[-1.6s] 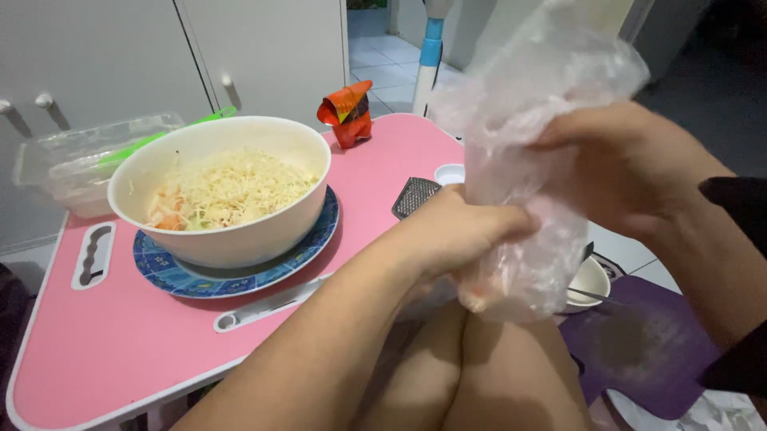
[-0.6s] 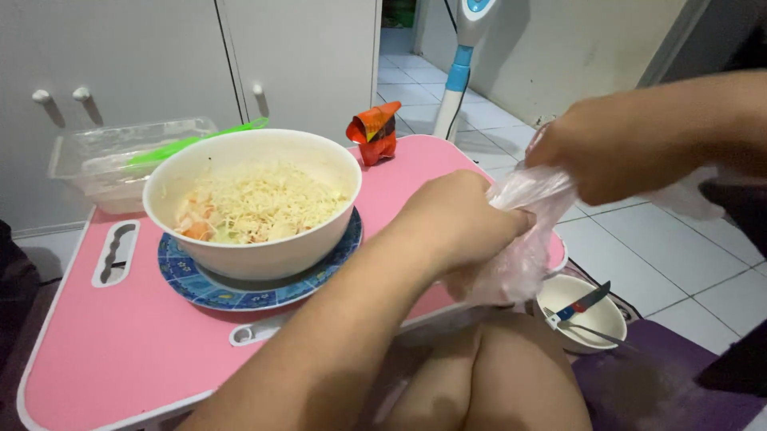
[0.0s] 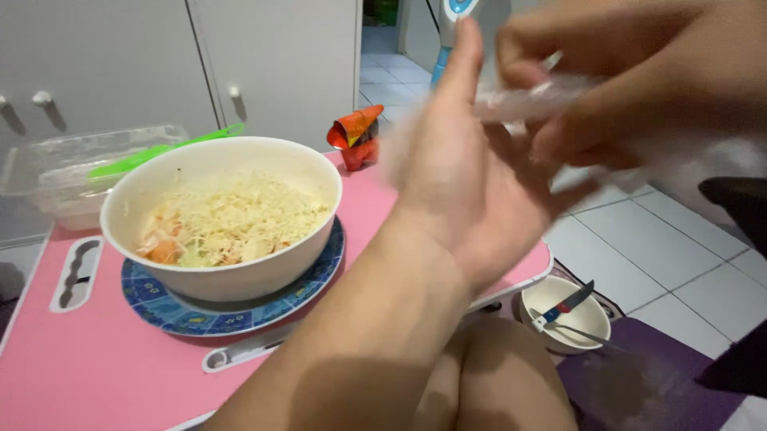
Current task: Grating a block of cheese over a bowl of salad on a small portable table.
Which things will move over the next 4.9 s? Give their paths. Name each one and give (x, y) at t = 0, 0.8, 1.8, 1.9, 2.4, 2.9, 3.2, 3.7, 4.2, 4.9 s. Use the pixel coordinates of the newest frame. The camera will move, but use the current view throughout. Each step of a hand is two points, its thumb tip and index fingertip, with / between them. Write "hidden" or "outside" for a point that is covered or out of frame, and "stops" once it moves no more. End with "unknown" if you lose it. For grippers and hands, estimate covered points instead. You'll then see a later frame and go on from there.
clear plastic bag with cheese: (515, 108) (484, 215) (495, 225) (496, 221) (509, 186) (513, 218) (505, 224) (500, 243) (513, 258) (555, 345)
left hand: (449, 46)/(579, 79) (478, 145)/(508, 122) (485, 175)/(483, 179) (496, 185)/(488, 173) (502, 203)/(478, 144) (511, 201)/(514, 152) (488, 183)/(475, 172) (485, 192)/(469, 188) (506, 199)/(494, 219) (548, 284)/(542, 287)
right hand: (553, 146)/(556, 107) (476, 108)/(475, 122) (514, 207)/(525, 201) (524, 209)/(528, 203) (522, 205)/(521, 200) (507, 193)/(508, 171) (500, 188)/(501, 170) (509, 191)/(503, 191) (489, 197)/(502, 190) (553, 290)/(557, 279)

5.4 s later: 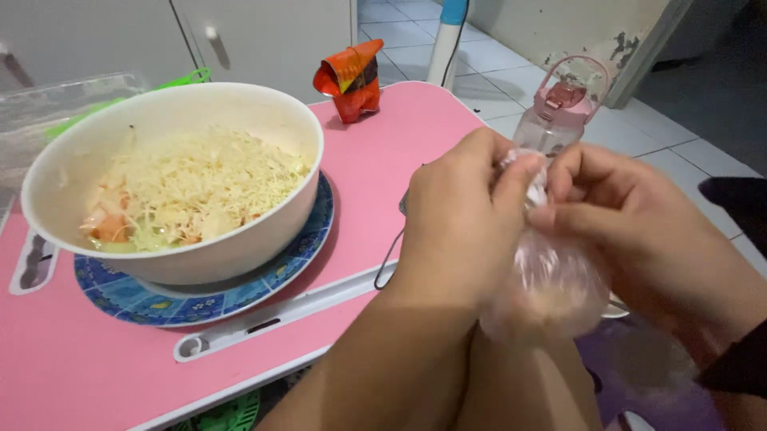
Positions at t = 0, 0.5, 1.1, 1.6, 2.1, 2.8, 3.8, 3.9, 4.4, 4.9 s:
clear plastic bag with cheese: (548, 275) (509, 189) (493, 188) (477, 186) stops
large white salad bowl: (176, 183) (176, 183) (176, 183) (176, 183) (201, 181) (172, 183) (179, 179) (187, 178) (197, 177) (179, 190)
left hand: (533, 162)/(510, 163) (482, 253)/(458, 226) (419, 165)/(413, 195) outside (2, 185)/(103, 173) (16, 207)/(51, 151) (10, 199)/(68, 161) outside/(81, 158) outside/(134, 137) outside/(100, 123)
right hand: (544, 209)/(561, 206) (537, 169)/(538, 163) (478, 121)/(469, 125) (325, 84)/(317, 85) (266, 78)/(245, 111) (231, 124)/(239, 116) (245, 56)/(211, 100) (248, 59)/(216, 109) (284, 33)/(253, 100) (291, 38)/(251, 111)

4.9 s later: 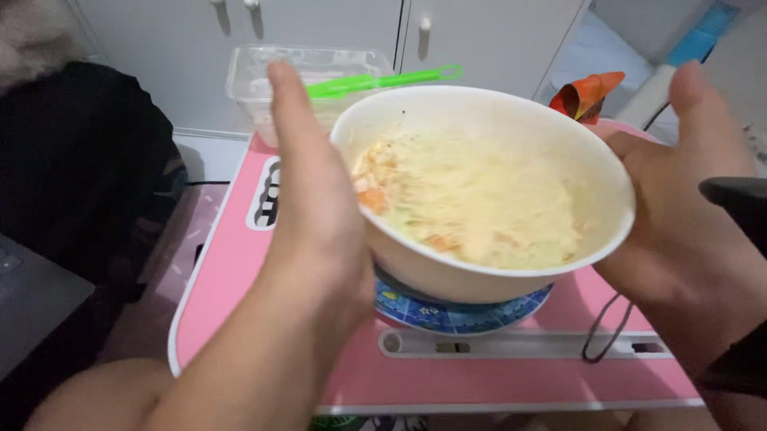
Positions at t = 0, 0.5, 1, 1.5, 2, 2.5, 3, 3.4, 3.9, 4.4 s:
large white salad bowl: (482, 194) (468, 189) (450, 188) (468, 190) (465, 186) (470, 189) (468, 188) (470, 180) stops
left hand: (275, 57)/(474, 112) (320, 140)/(373, 119) (311, 142)/(344, 132) (334, 142)/(375, 136) (322, 71)/(388, 97) (286, 148)/(335, 165) (360, 201)/(375, 164) (359, 215)/(362, 155) (347, 228)/(349, 170) (349, 213)/(362, 163)
right hand: (690, 71)/(541, 126) (652, 106)/(535, 140) (660, 136)/(560, 139) (690, 146)/(583, 154) (679, 153)/(590, 160) (675, 156)/(575, 159) (615, 196)/(568, 178) (614, 235)/(605, 186) (613, 236)/(602, 178) (619, 225)/(592, 165)

